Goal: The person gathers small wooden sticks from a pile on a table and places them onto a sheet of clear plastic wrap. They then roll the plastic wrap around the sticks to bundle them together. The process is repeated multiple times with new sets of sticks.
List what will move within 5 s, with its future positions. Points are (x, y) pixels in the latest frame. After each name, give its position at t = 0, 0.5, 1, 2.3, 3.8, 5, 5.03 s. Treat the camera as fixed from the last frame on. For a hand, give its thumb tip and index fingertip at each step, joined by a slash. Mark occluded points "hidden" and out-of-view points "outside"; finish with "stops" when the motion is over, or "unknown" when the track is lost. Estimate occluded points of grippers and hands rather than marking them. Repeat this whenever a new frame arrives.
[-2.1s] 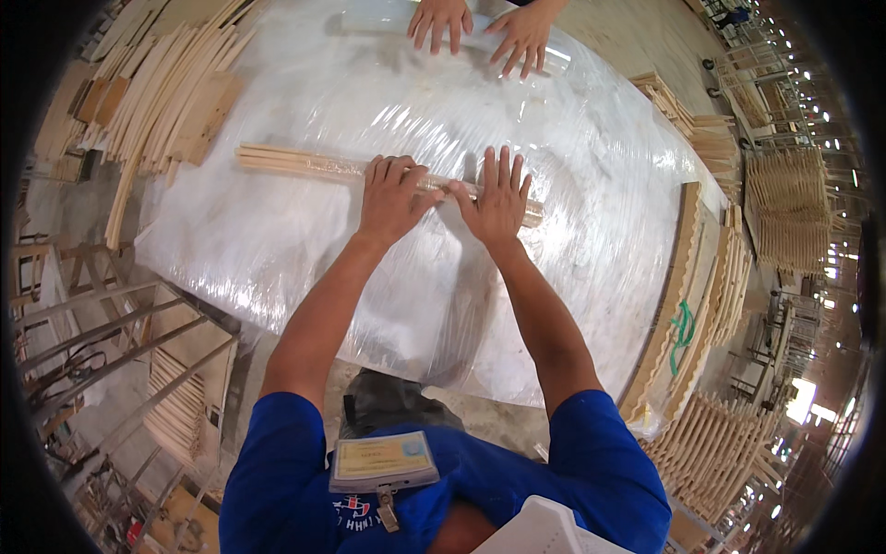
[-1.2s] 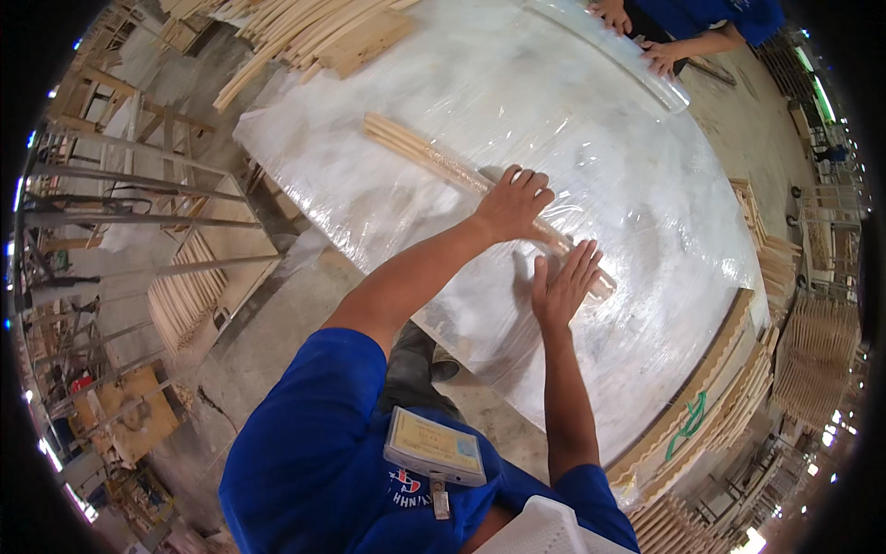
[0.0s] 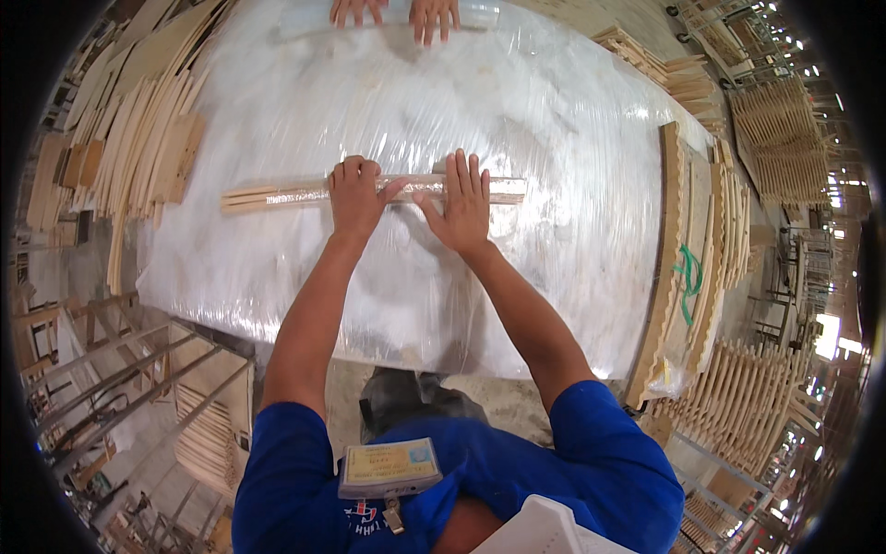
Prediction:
bundle of wooden sticks: (374, 190) (370, 161) (358, 212) (353, 157) (360, 156) (395, 204) (396, 215)
left hand: (407, 185)/(379, 164) (415, 174)/(384, 147) (400, 209)/(364, 189) (409, 170)/(372, 136) (392, 164)/(356, 143) (411, 221)/(379, 192) (412, 233)/(379, 204)
right hand: (416, 196)/(453, 152) (421, 134)/(440, 138) (414, 215)/(443, 172) (410, 124)/(434, 93) (398, 160)/(423, 133) (432, 199)/(462, 189) (435, 210)/(464, 199)

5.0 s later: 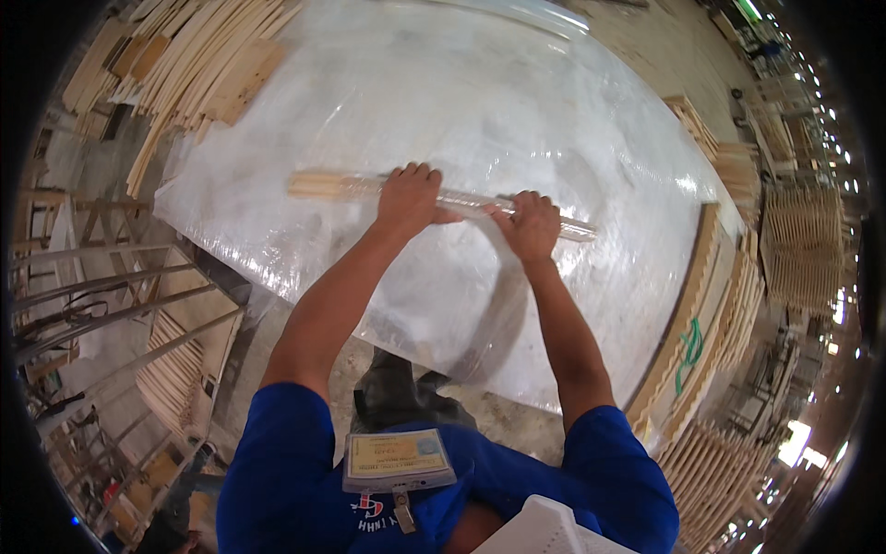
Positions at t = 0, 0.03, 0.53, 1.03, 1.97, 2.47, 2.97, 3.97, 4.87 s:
bundle of wooden sticks: (443, 198) (440, 209) (439, 154) (441, 183) (442, 150) (447, 168) (452, 142) (455, 147) (462, 125)
left hand: (453, 220)/(429, 182) (450, 232)/(426, 193) (464, 166)/(434, 136) (451, 202)/(426, 158) (465, 176)/(436, 139) (475, 157)/(443, 134) (459, 161)/(437, 124) (470, 168)/(442, 131) (468, 150)/(445, 115)
right hand: (482, 205)/(512, 204) (481, 217)/(511, 214) (505, 129)/(536, 114) (478, 191)/(507, 187) (488, 159)/(511, 164) (492, 180)/(527, 153) (483, 157)/(511, 151) (486, 147)/(510, 148) (477, 137)/(510, 122)

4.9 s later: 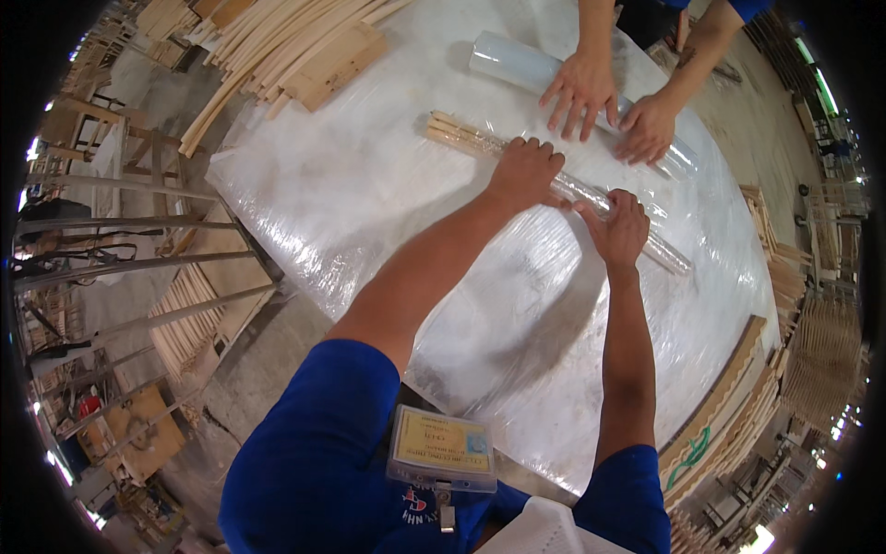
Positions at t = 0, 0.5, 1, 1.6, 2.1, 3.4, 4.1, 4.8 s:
bundle of wooden sticks: (568, 186) (531, 279) (563, 195) (529, 262) (561, 202) (522, 278) (547, 204) (536, 219)
left hand: (566, 214)/(554, 169) (527, 294)/(509, 249) (567, 218)/(551, 172) (547, 261)/(525, 222) (564, 227)/(545, 179) (514, 292)/(496, 248) (546, 229)/(527, 183) (537, 250)/(517, 196)
right hand: (578, 203)/(613, 196) (532, 328)/(579, 299) (616, 175)/(628, 187) (552, 293)/(598, 270) (605, 199)/(612, 220) (554, 302)/(588, 290) (598, 216)/(611, 224) (610, 204)/(633, 190)

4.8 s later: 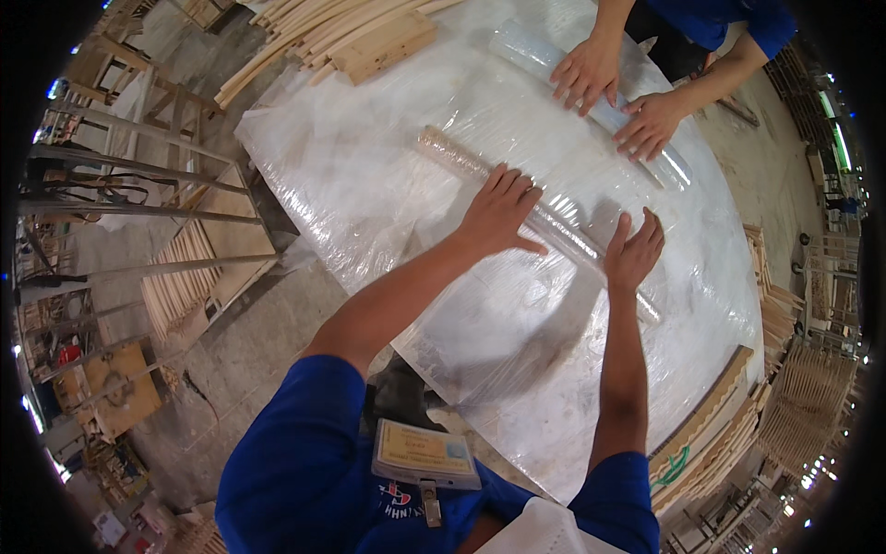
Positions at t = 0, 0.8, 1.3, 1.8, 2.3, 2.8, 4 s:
bundle of wooden sticks: (550, 220) (505, 254) (536, 197) (513, 239) (532, 193) (495, 258) (463, 277)
left hand: (547, 249)/(536, 195) (513, 266)/(496, 210) (540, 223)/(529, 174) (515, 238)/(492, 199) (529, 216)/(515, 161) (478, 263)/(461, 208) (454, 246)/(428, 222)
right hand: (620, 215)/(641, 205) (541, 311)/(587, 291) (592, 217)/(596, 229) (522, 308)/(573, 286) (573, 203)/(589, 215) (511, 309)/(556, 281) (505, 303)/(542, 278)

